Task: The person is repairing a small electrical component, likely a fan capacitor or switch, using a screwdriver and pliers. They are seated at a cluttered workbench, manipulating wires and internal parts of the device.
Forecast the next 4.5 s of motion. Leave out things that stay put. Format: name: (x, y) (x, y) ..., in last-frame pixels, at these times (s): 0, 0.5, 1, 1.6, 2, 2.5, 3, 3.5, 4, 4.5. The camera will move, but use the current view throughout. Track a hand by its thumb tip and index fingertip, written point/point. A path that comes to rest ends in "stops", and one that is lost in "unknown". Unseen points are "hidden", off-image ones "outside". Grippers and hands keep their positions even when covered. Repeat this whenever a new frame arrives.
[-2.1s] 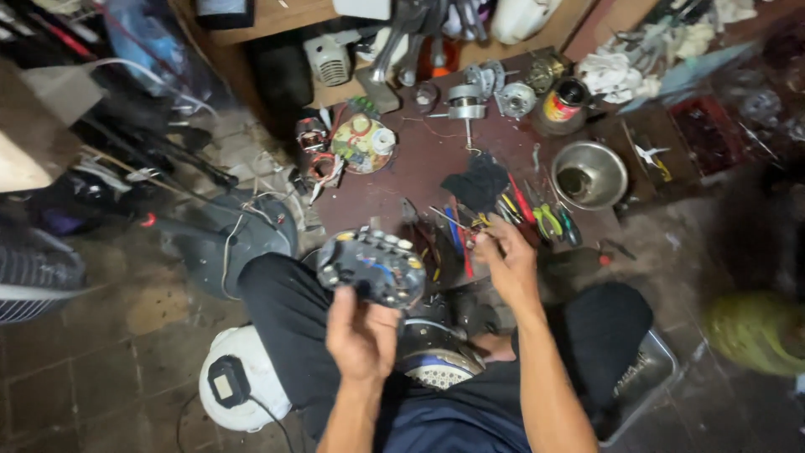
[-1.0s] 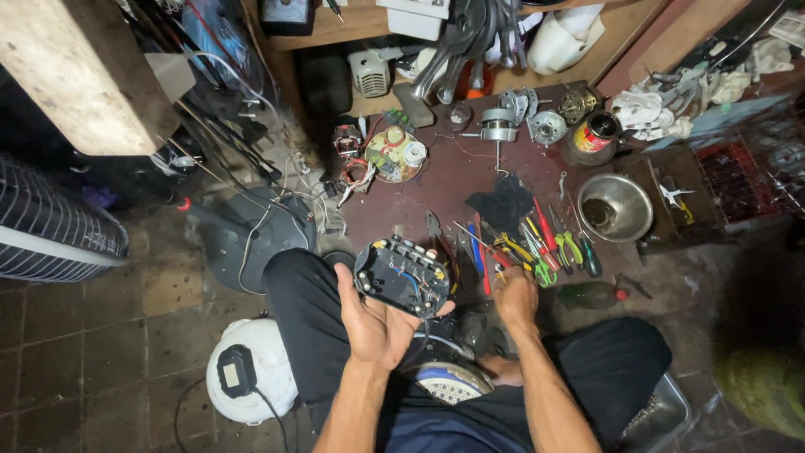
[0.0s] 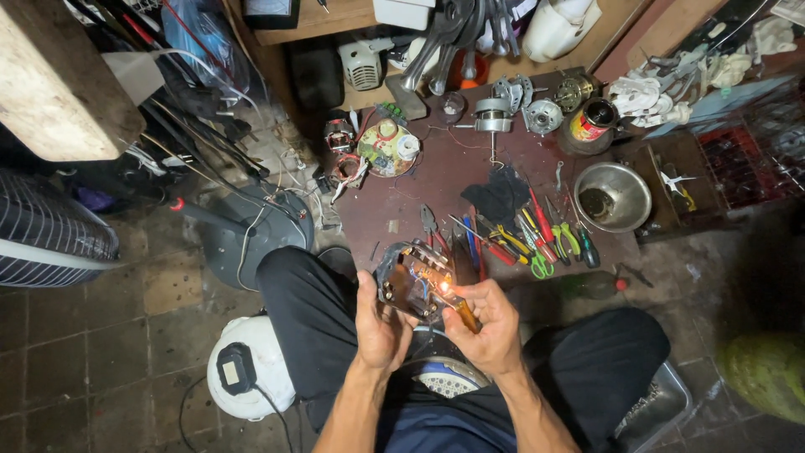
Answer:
black push-button switch housing: (414, 279) (414, 281) (416, 281) (418, 277) (408, 273) (384, 272) (386, 274) (402, 257) (422, 261) (438, 272)
orange lighter: (462, 310) (461, 311) (462, 311) (463, 311) (484, 279) (491, 276) (498, 273) stops
yellow and black pliers: (509, 239) (509, 239) (509, 239) (509, 239) (509, 239) (509, 239) (508, 235) (543, 266) (492, 340) (489, 323)
left hand: (363, 270)/(424, 260) (364, 270)/(418, 301) (365, 270)/(432, 263) (365, 269)/(421, 251) (351, 264)/(414, 244) (326, 259)/(390, 243) (330, 258)/(398, 245) (337, 235)/(411, 218) (372, 232)/(448, 237) (394, 244)/(461, 247)
right hand: (446, 312)/(455, 297) (444, 315)/(454, 299) (446, 316)/(456, 300) (447, 317)/(456, 299) (478, 284)/(480, 267) (490, 253)/(494, 243) (504, 244)/(513, 233) (535, 254)/(521, 229) (474, 330)/(478, 353) (466, 327)/(487, 342)

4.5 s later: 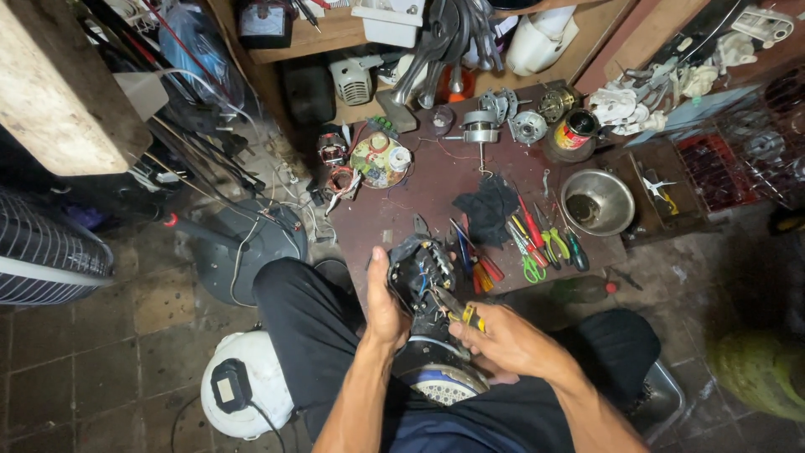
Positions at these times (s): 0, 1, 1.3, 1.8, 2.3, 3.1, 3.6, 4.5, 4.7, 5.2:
black push-button switch housing: (420, 273) (381, 266) (383, 268) (392, 267) (401, 268) (407, 275) (407, 277) (407, 280) (409, 280) (417, 278)
yellow and black pliers: (462, 312) (479, 322) (502, 256) (489, 235) stops
left hand: (377, 248)/(442, 248) (327, 241)/(402, 236) (326, 250)/(387, 231) (344, 277)/(384, 236) (422, 291)/(411, 276) (428, 280)/(421, 282) (423, 287)/(420, 285) (425, 283)/(423, 277) (428, 284)/(426, 276) (439, 287)/(435, 270)
right hand: (450, 326)/(470, 340) (472, 337)/(467, 336) (494, 268)/(511, 260) (470, 256)/(470, 243) (431, 303)/(425, 307) (441, 290)/(437, 285) (442, 287)/(440, 290) (447, 289)/(443, 285) (450, 290)/(445, 284) (460, 282)/(454, 285)

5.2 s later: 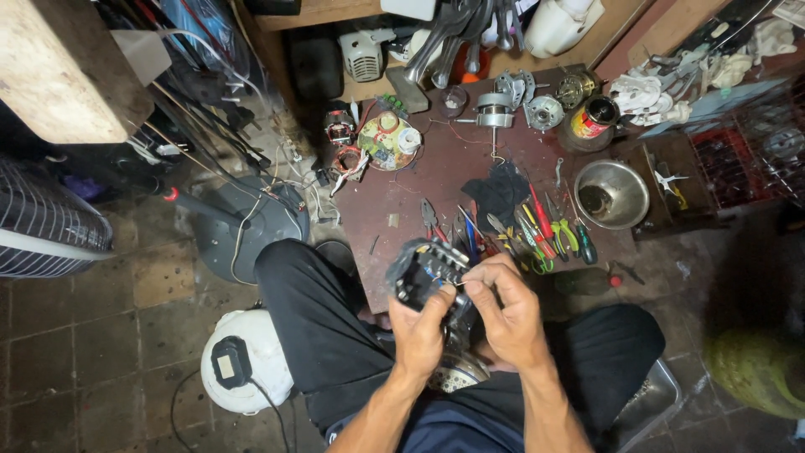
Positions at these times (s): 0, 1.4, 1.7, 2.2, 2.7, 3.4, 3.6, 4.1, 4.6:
black push-button switch housing: (428, 276) (456, 283) (457, 283) (458, 281) (460, 282) (462, 275) (462, 276) (474, 287) (469, 278)
left hand: (451, 286)/(447, 268) (475, 294)/(476, 297) (476, 294)/(476, 297) (475, 293)/(476, 296) (479, 292)/(478, 297) (473, 288)/(471, 298) (473, 288)/(470, 298) (485, 299)/(491, 306) (488, 300)/(484, 308)
right hand: (473, 283)/(467, 284) (485, 282)/(473, 281) (486, 283)/(476, 285) (486, 287)/(475, 287) (487, 287)/(480, 289) (486, 290)/(486, 282) (481, 299)/(482, 294) (500, 291)/(490, 299) (495, 298)/(490, 297)

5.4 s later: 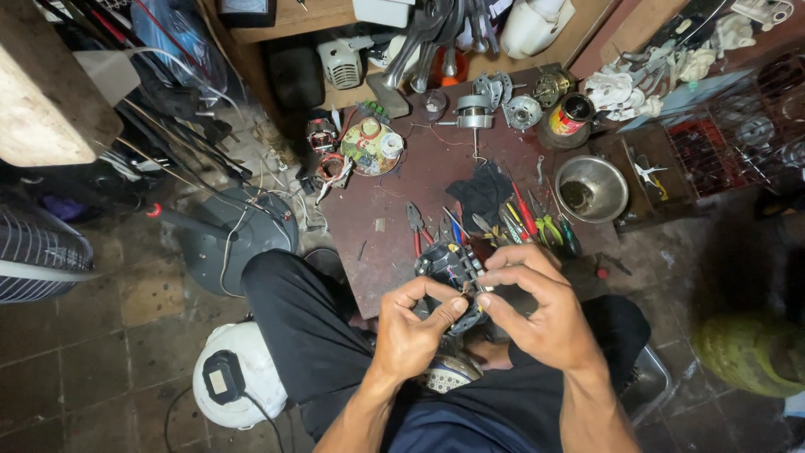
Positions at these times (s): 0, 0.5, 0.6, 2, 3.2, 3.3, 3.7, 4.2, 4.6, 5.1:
black push-button switch housing: (452, 283) (451, 282) (452, 283) (460, 286) (501, 268) (502, 269) (496, 261) (506, 272) (496, 258) (499, 268)
left hand: (465, 297)/(460, 302) (466, 298)/(460, 301) (469, 300)/(462, 304) (471, 300)/(472, 302) (508, 297)/(504, 300) (506, 294)/(502, 294) (503, 290)/(498, 289) (525, 310)/(518, 302) (528, 296)/(519, 299) (520, 293)/(513, 301)
right hand: (481, 297)/(480, 282) (477, 293)/(473, 285) (473, 294)/(470, 291) (497, 289)/(484, 281) (520, 316)/(526, 291) (518, 309)/(523, 294) (516, 297)/(514, 286) (533, 302)/(536, 305) (521, 286)/(524, 299) (523, 298)/(529, 290)

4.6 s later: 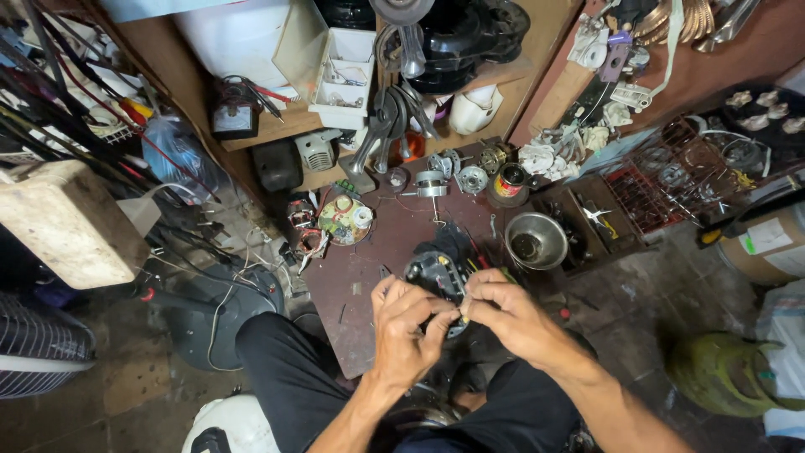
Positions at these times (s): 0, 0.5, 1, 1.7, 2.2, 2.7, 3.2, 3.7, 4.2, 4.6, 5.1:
black push-button switch housing: (438, 284) (436, 290) (432, 290) (448, 298) (448, 293) (455, 301) (454, 303) (451, 303) (459, 311) (442, 302) (441, 298)
left hand: (458, 309)/(455, 314) (455, 309)/(452, 317) (452, 314)/(448, 319) (456, 320)/(461, 326) (448, 329)/(466, 337) (461, 330)/(469, 342) (465, 328)/(466, 334) (469, 334)/(472, 332) (472, 337)/(469, 340) (457, 325)/(459, 332) (453, 326)/(418, 292)
right hand: (464, 307)/(468, 318) (454, 311)/(458, 305) (469, 319)/(465, 288) (474, 314)/(468, 309) (474, 332)/(489, 345) (474, 329)/(483, 338) (477, 325)/(473, 318) (483, 332)/(488, 341) (482, 324)/(477, 326) (475, 326)/(476, 327) (475, 319)/(466, 291)

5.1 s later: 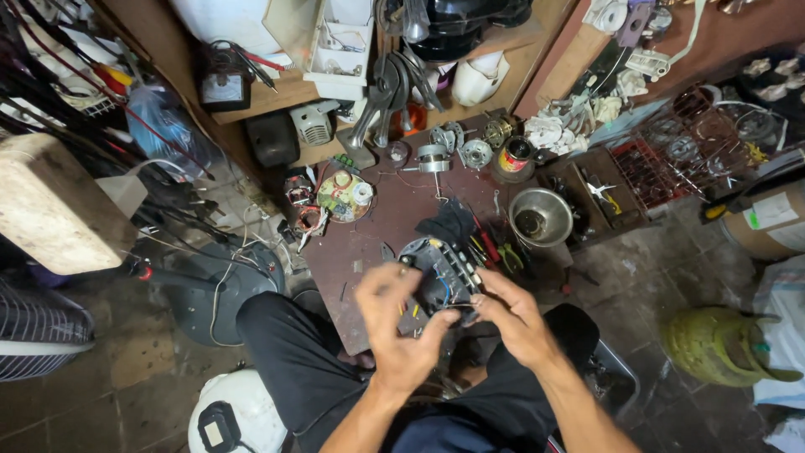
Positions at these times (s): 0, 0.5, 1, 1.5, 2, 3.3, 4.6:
black push-button switch housing: (440, 279) (421, 290) (417, 297) (420, 298) (407, 298) (412, 302) (348, 274)
left hand: (453, 312)/(416, 275) (439, 310)/(426, 286) (424, 310)/(421, 284) (418, 321)/(420, 281) (419, 319)/(418, 283) (416, 332)/(402, 285) (305, 299)/(328, 256)
right hand: (475, 300)/(466, 271) (477, 284)/(475, 268) (464, 300)/(472, 285) (435, 310)/(434, 297) (446, 316)/(442, 300) (434, 286)/(435, 289) (460, 310)/(461, 304)

